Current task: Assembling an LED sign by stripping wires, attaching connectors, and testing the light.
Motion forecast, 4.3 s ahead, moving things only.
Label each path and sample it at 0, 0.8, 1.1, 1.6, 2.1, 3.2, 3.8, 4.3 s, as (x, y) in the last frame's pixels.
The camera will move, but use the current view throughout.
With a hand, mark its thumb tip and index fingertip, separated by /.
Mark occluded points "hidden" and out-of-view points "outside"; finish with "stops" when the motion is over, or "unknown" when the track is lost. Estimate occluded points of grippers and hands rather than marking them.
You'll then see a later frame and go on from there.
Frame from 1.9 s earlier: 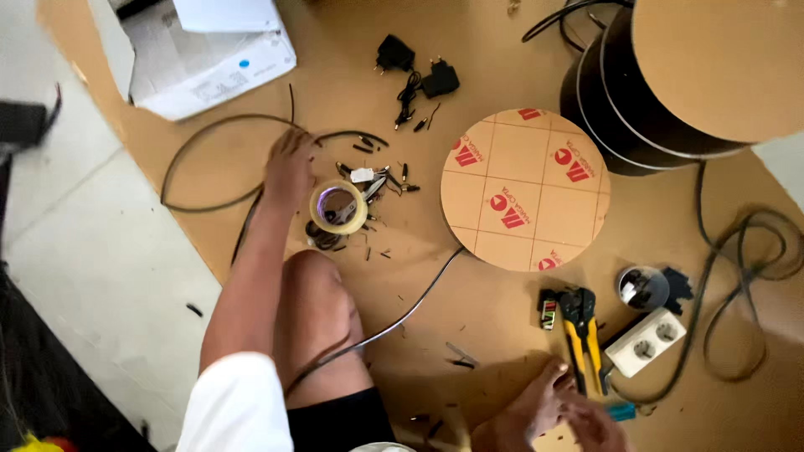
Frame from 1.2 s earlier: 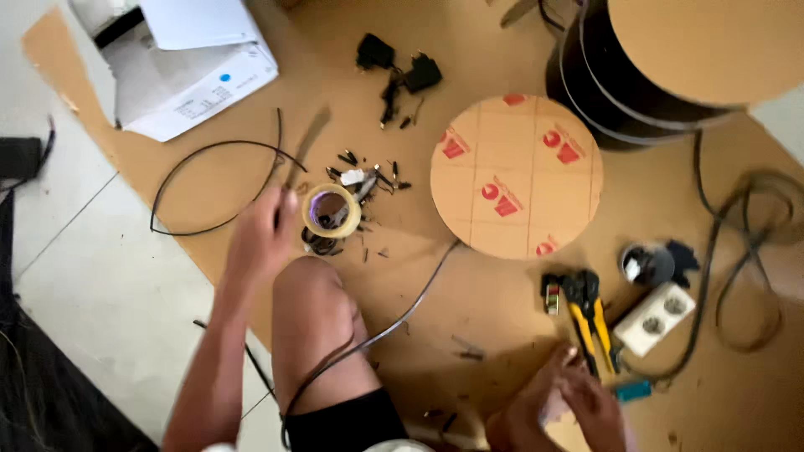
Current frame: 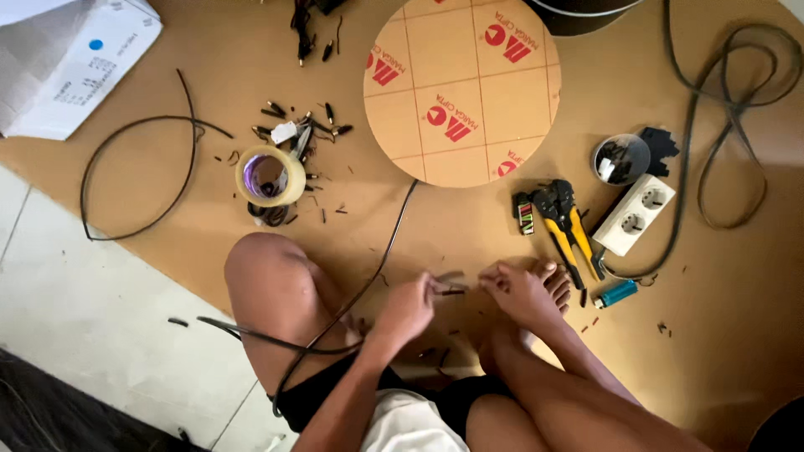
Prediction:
black power cable of the round sign: (286, 344) (199, 244) (189, 239) (190, 251) (190, 263) (329, 239) (331, 242) (339, 244)
thin metal cutter blade: (448, 276) hidden hidden hidden hidden hidden (481, 212) (504, 218)
left hand: (431, 296)/(434, 292) (297, 211)/(296, 210) (297, 209)/(292, 209) (314, 225)/(314, 227) (331, 223)/(326, 225) (449, 216)/(448, 213) (463, 226)/(463, 220) (470, 225)/(469, 222)
right hand: (472, 287)/(487, 282) (463, 296)/(463, 282) (462, 288)/(459, 279) (464, 286)/(469, 279) (463, 290)/(467, 283) (466, 289)/(469, 275) (491, 227)/(489, 225) (518, 227)/(523, 226)

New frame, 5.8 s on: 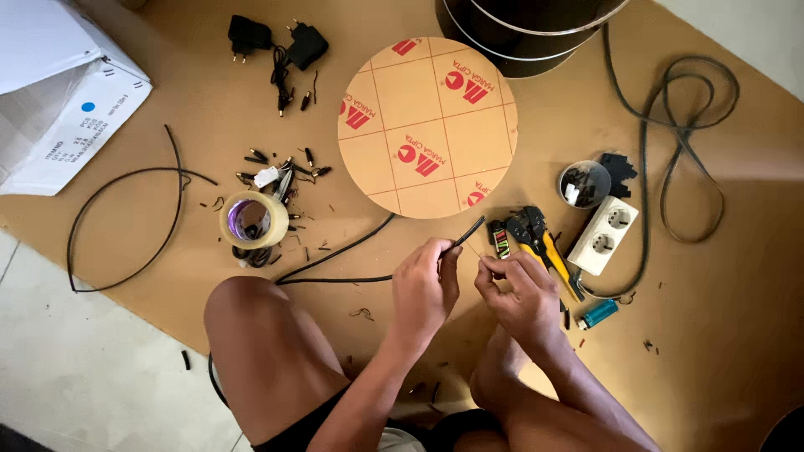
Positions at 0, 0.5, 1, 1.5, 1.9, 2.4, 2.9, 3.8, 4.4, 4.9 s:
black power cable of the round sign: (329, 280) (329, 281) (331, 284) (331, 283) (331, 284) (327, 292) (324, 297) (328, 305) (319, 304) (314, 301)
thin metal cutter blade: (476, 252) (478, 254) (475, 257) (476, 260) (477, 259) (468, 257) (466, 260) (467, 264) (454, 262) (449, 274)
left hand: (455, 247)/(456, 255) (457, 249)/(454, 253) (471, 259)/(461, 262) (469, 259)/(458, 265) (465, 258)/(461, 262) (447, 250)/(444, 254) (444, 246)/(440, 252) (441, 250)/(445, 268) (434, 252)/(440, 278) (437, 268)/(436, 290)
right hand: (487, 261)/(484, 262) (483, 262)/(483, 264) (483, 258)/(483, 261) (482, 263)/(483, 266) (482, 262)/(482, 262) (470, 261)/(469, 264) (466, 263)/(469, 261) (474, 269)/(474, 275) (463, 267)/(465, 273) (450, 261)/(461, 273)

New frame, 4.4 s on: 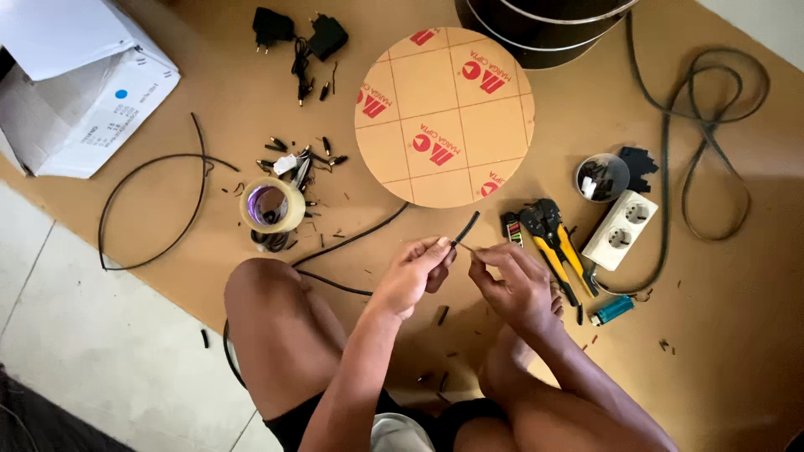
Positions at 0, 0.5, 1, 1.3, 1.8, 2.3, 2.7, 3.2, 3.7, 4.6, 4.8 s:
thin metal cutter blade: (466, 247) (459, 259) (455, 257) (451, 252) (458, 255) (466, 259) (474, 263) stops
left hand: (446, 238)/(451, 263) (449, 253)/(447, 275) (453, 265)/(445, 287) (458, 276)/(457, 296) (456, 250)/(464, 266) (457, 252)/(470, 265) (458, 254)/(474, 257) (460, 258)/(472, 270) (460, 262)/(472, 275) (465, 266)/(444, 246) (465, 266)/(443, 248)
right hand: (474, 252)/(476, 257) (462, 246)/(473, 259) (449, 251)/(449, 251) (441, 252)/(450, 250) (475, 271)/(468, 262) (478, 248)/(476, 241) (484, 241)/(473, 238) (486, 251)/(461, 225) (476, 271)/(456, 244) (463, 265)/(458, 248) (462, 266)/(458, 255)

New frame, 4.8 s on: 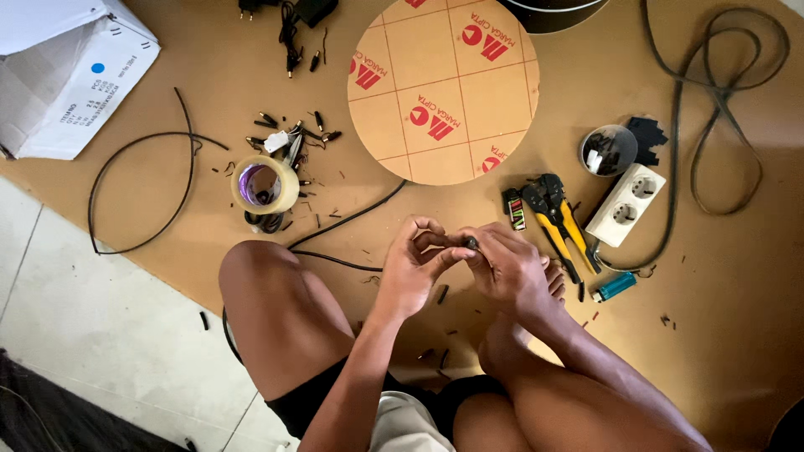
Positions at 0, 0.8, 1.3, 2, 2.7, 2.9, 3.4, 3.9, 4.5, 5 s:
left hand: (462, 248)/(441, 229) (469, 244)/(474, 239) (463, 242)/(477, 247) (467, 245)/(476, 249) (463, 245)/(446, 244) (466, 246)/(451, 243) (445, 229)/(447, 225) (465, 242)/(472, 257) (464, 238)/(475, 245) (461, 256)/(465, 243)
right hand: (460, 249)/(455, 237) (482, 229)/(482, 220) (492, 221)/(478, 198) (465, 244)/(460, 200) (464, 249)/(454, 230) (468, 248)/(453, 236) (481, 234)/(481, 219) (503, 219)/(489, 228) (469, 262)/(459, 195) (465, 239)/(454, 217)

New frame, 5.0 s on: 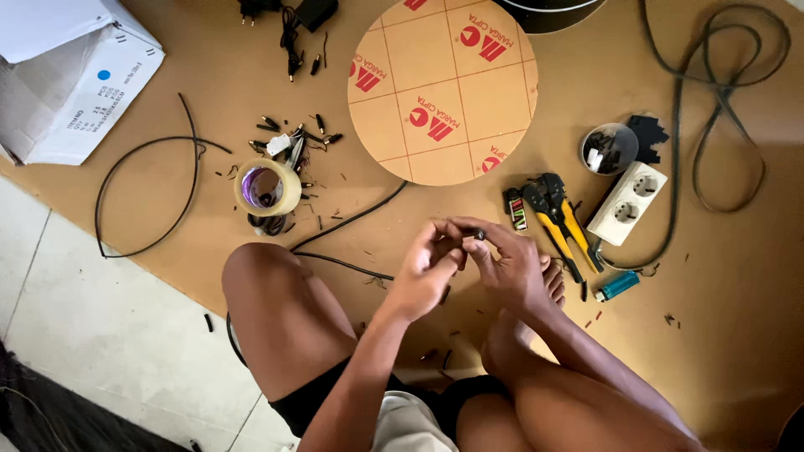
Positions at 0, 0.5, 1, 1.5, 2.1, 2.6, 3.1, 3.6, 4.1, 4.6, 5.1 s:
left hand: (461, 256)/(465, 243) (465, 250)/(448, 250) (468, 237)/(472, 243) (458, 237)/(465, 249) (462, 240)/(473, 253) (462, 245)/(469, 260) (453, 237)/(465, 263) (449, 246)/(461, 272) (464, 260)/(465, 272) (452, 276)/(463, 253) (450, 276)/(453, 261)
right hand: (464, 239)/(453, 217) (464, 242)/(455, 235) (489, 227)/(482, 221) (478, 232)/(472, 226) (480, 228)/(468, 249) (483, 228)/(473, 247) (481, 230)/(472, 250) (477, 232)/(465, 260) (479, 233)/(471, 258) (478, 238)/(494, 253) (476, 244)/(495, 259)

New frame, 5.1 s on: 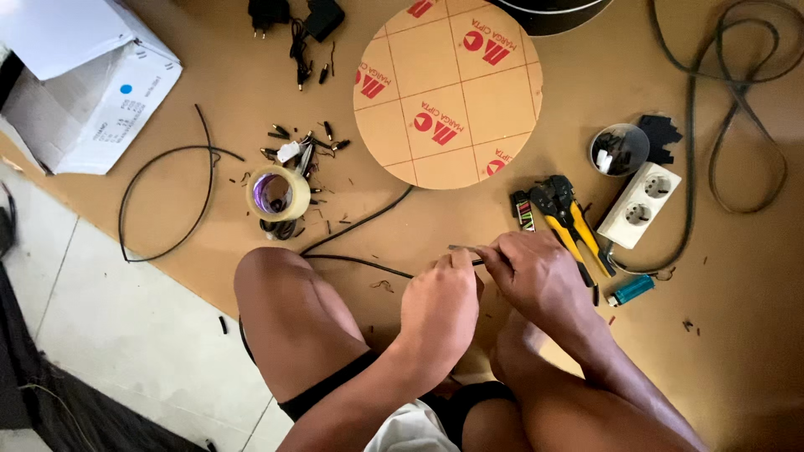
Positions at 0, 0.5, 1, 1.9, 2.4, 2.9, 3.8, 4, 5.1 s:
black power cable of the round sign: (352, 259) (347, 260) (342, 260) (347, 260) (347, 261) (346, 260) (345, 262) (343, 262) (334, 259)
left hand: (455, 279)/(458, 264) (447, 280)/(452, 261) (443, 250)/(444, 245) (476, 247)/(483, 241) (462, 244)/(471, 245) (461, 284)/(463, 297) (458, 299)/(461, 309) (463, 300)/(463, 309) (401, 253)/(428, 244)
right hand: (479, 247)/(499, 262) (481, 246)/(499, 264) (492, 236)/(501, 253) (497, 240)/(489, 237) (492, 233)/(485, 233) (468, 286)/(473, 285) (470, 306)/(476, 299) (474, 310)/(482, 298) (490, 248)/(489, 241)

